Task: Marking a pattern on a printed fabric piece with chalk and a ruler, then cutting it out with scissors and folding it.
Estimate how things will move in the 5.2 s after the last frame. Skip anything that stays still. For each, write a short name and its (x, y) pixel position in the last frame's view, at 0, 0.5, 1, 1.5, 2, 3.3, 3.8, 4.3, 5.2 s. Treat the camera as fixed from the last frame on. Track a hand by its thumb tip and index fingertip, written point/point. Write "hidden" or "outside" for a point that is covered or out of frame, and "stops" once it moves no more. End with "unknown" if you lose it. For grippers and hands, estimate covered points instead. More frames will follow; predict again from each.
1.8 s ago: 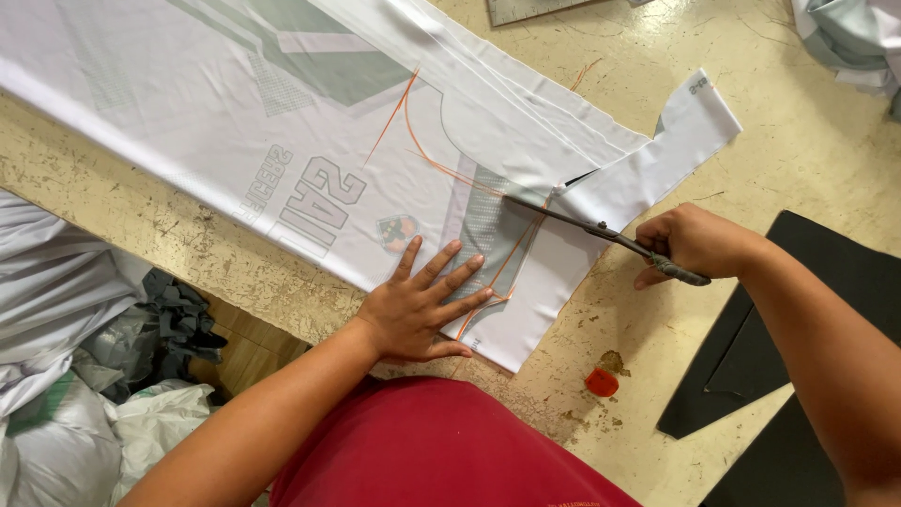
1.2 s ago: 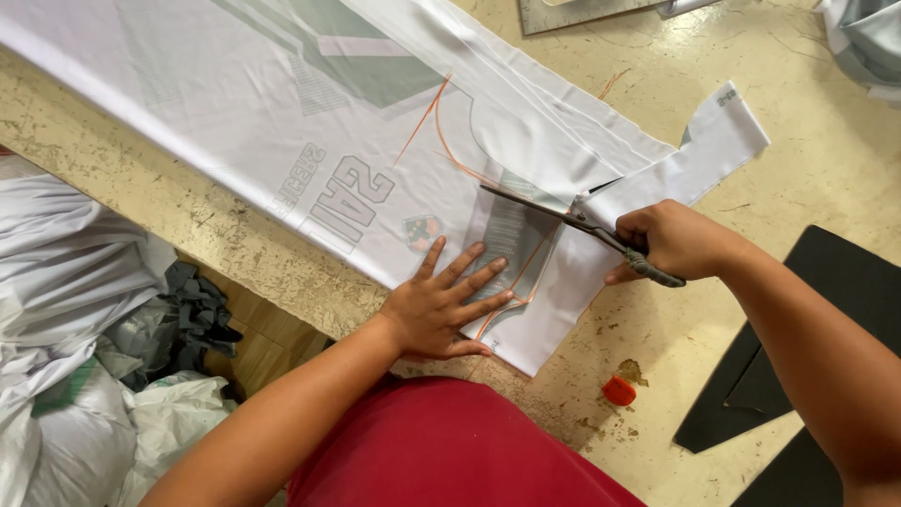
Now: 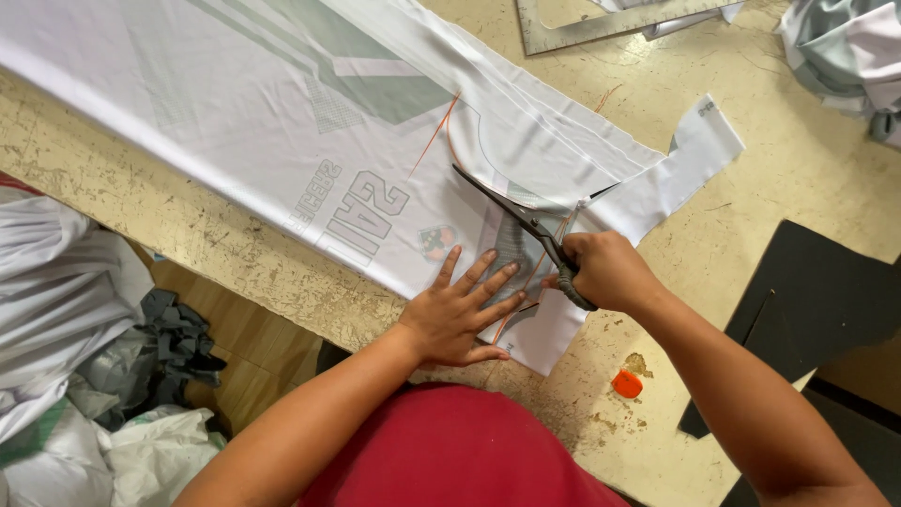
large black tailor's scissors: (531, 225) (513, 241) (472, 213) (456, 213) (435, 208) (508, 178) (525, 144) (525, 168) (512, 123)
folded printed jersey fabric panel: (260, 120) (260, 120) (260, 120) (260, 120) (260, 120) (260, 120) (260, 120) (259, 114) (233, 89)
left hand: (511, 360)/(525, 293) (463, 327)/(458, 288) (350, 268)/(348, 230) (338, 277)/(344, 230) (332, 276)/(344, 230) (203, 135)/(164, 86) (342, 43)/(346, 45) (445, 62)/(440, 64) (428, 155)/(421, 103)
right hand: (542, 288)/(575, 275) (502, 302)/(545, 294) (472, 277)/(485, 277) (417, 270)/(454, 284) (383, 244)/(423, 275) (506, 233)/(529, 233) (547, 200)/(574, 186) (544, 228)/(585, 203) (542, 183)/(569, 160)

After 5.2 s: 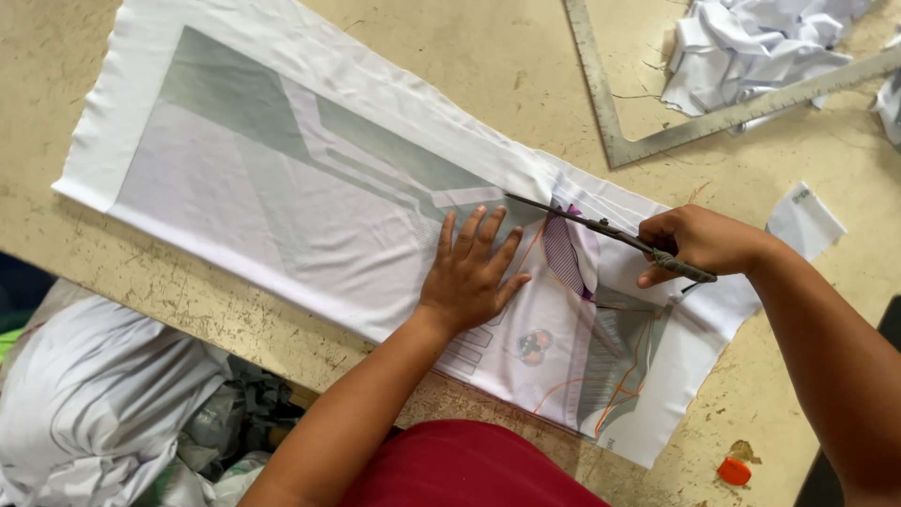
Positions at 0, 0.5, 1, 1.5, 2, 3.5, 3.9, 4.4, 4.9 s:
large black tailor's scissors: (602, 228) (594, 229) (545, 203) (502, 180) (454, 159) (275, 71) (231, 57) (168, 12) (682, 384)
left hand: (529, 276)/(520, 230) (529, 277)/(511, 236) (527, 275)/(510, 236) (526, 275)/(507, 237) (521, 273)/(505, 234) (516, 281)/(500, 236) (517, 280)/(503, 233) (517, 277)/(506, 234) (524, 262)/(505, 217)
right hand: (640, 289)/(667, 265) (624, 290)/(659, 265) (571, 260)/(593, 243) (529, 232)/(552, 220) (481, 214)/(506, 200) (304, 124)/(336, 109) (267, 114)/(298, 85) (218, 71)/(252, 60) (672, 456)/(670, 415)

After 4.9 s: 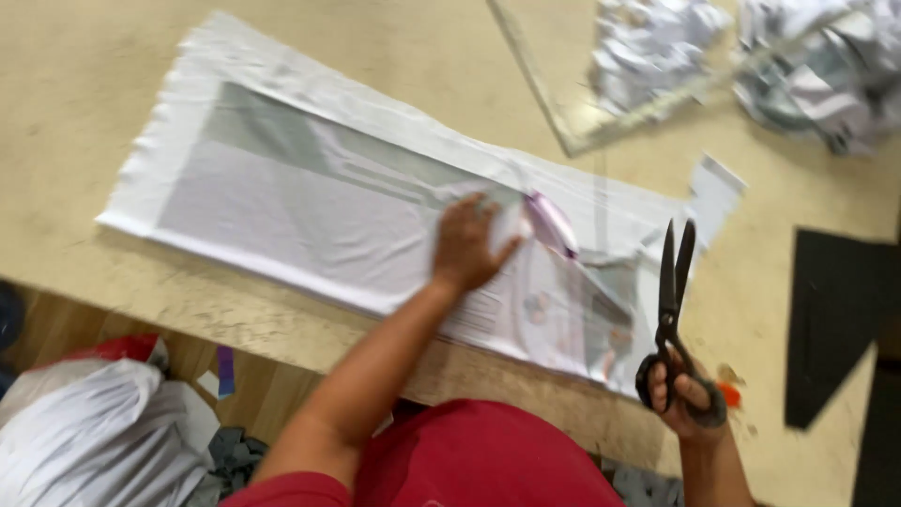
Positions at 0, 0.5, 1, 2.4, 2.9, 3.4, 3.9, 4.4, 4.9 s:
large black tailor's scissors: (667, 321) (669, 465) (650, 453) (613, 503) (617, 495) (402, 379) (253, 347) (174, 348) (143, 331)
long white fabric offcut: (598, 218) (567, 209) (744, 177) (733, 448) hidden hidden hidden hidden hidden
short white fabric strip: hidden hidden hidden hidden hidden hidden (157, 175) (147, 156) (131, 152)
left hand: (520, 240)/(498, 208) (526, 192)/(523, 189) (739, 113)/(711, 131) (813, 469)/(782, 441) outside/(750, 491) (272, 315)/(262, 278) (132, 247)/(127, 226) (116, 225)/(115, 221) (98, 214)/(97, 213)
right hand: (677, 384)/(666, 351) outside/(637, 504) (634, 491)/(624, 489) outside outside (366, 445)/(385, 439) (236, 408)/(260, 402) (151, 401)/(182, 404) (91, 378)/(114, 391)

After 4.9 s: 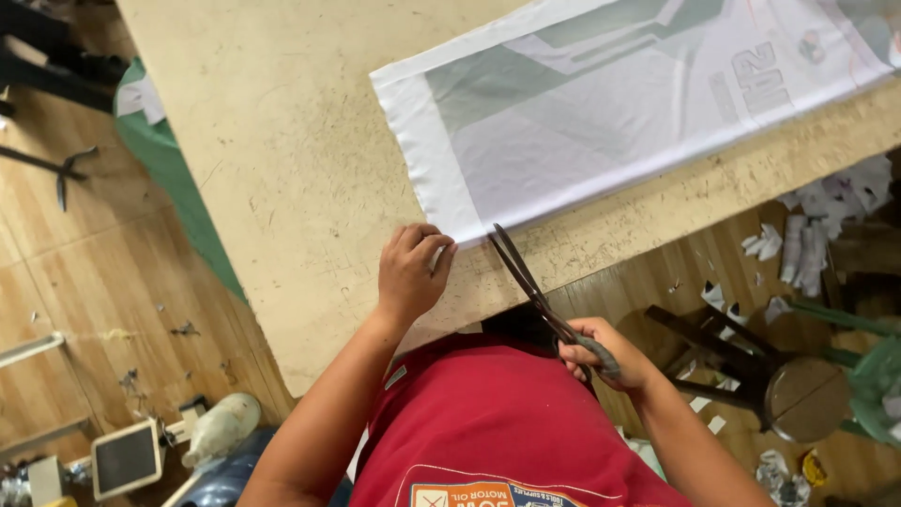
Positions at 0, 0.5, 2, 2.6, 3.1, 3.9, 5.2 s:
large black tailor's scissors: (541, 303) (507, 276) (470, 179) (456, 142) (548, 247) (851, 393) outside
folded printed jersey fabric panel: (655, 99) (655, 99) (655, 99) (655, 99) (655, 99) (655, 99) (633, 117)
short white fabric strip: (439, 176) (439, 176) (428, 158) (426, 160) (454, 262) outside hidden
left hand: (451, 244)/(450, 244) (457, 248)/(452, 248) (454, 248)/(449, 251) (453, 250)/(450, 252) (470, 292)/(469, 291) outside outside
right hand: (556, 350)/(564, 352) (503, 335)/(520, 336) (457, 225)/(482, 232) (444, 187)/(471, 195) (560, 303)/(564, 307) (837, 429)/(813, 420) (898, 308)/(886, 321)

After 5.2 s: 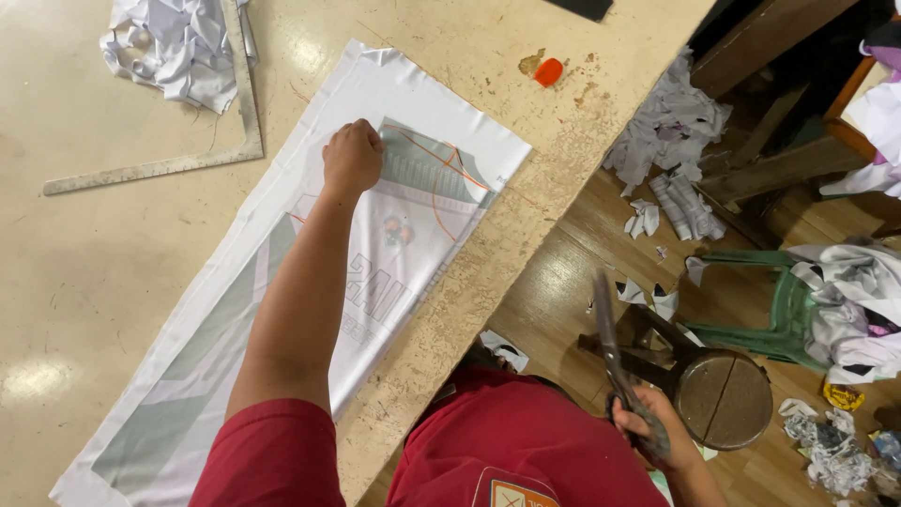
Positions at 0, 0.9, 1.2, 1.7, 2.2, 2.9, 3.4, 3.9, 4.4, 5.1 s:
large black tailor's scissors: (612, 359) (537, 314) (534, 314) (535, 311) (540, 312) (528, 314) (527, 313) (527, 315) (532, 315) (534, 306)
folded printed jersey fabric panel: (317, 345) (293, 333) (303, 331) (308, 328) (311, 321) (301, 331) stops
left hand: (365, 146)/(374, 147) (447, 246)/(440, 244) (444, 250)/(441, 246) (446, 250)/(446, 248) (446, 254)/(446, 252) (442, 256)/(447, 251) (432, 209)/(403, 183) (436, 213)/(396, 170) (411, 221)/(348, 196) (454, 311)/(410, 275)
right hand: (612, 415)/(619, 422) (541, 370)/(553, 370) (536, 369)/(549, 370) (542, 361)/(550, 364) (549, 361)/(555, 361) (531, 365)/(542, 368) (532, 367)/(543, 368) (533, 365)/(544, 368) (535, 359)/(544, 363) (539, 346)/(547, 347)

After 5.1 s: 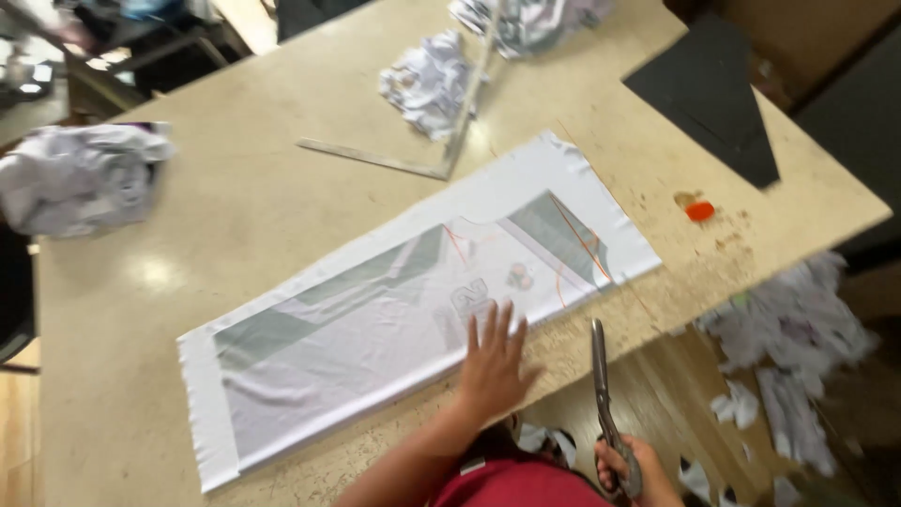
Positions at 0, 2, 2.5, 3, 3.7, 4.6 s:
large black tailor's scissors: (602, 404) hidden hidden (672, 279) (678, 277) (598, 370)

